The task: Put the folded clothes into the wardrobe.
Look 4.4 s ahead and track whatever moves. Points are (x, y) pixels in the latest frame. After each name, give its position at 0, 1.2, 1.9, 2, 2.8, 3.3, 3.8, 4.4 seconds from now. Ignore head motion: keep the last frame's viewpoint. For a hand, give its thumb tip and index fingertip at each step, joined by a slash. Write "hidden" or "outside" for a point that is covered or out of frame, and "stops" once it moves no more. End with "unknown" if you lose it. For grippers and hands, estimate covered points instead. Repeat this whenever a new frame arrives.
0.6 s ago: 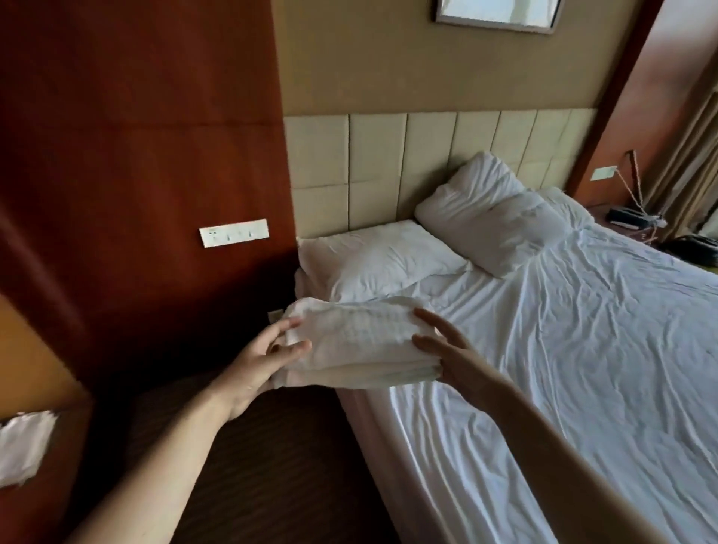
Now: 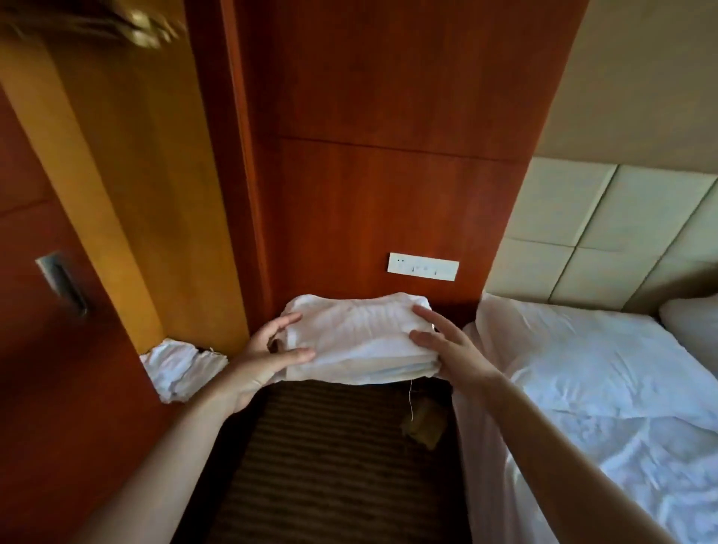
stack of folded white clothes: (357, 339) (196, 224) (197, 263) (199, 281) (223, 370) (224, 379) stops
left hand: (322, 350)/(309, 309) (180, 239)/(161, 225) (195, 281)/(170, 273) (198, 299)/(173, 292) (220, 386)/(203, 384) (224, 394)/(207, 392) (225, 393)/(207, 390) (235, 378)/(221, 376)
right hand: (412, 331)/(412, 306) (221, 217)/(211, 204) (217, 250)/(201, 247) (219, 268)/(203, 264) (234, 357)/(225, 351) (235, 367)/(226, 361) (235, 363)/(227, 360) (233, 368)/(223, 365)

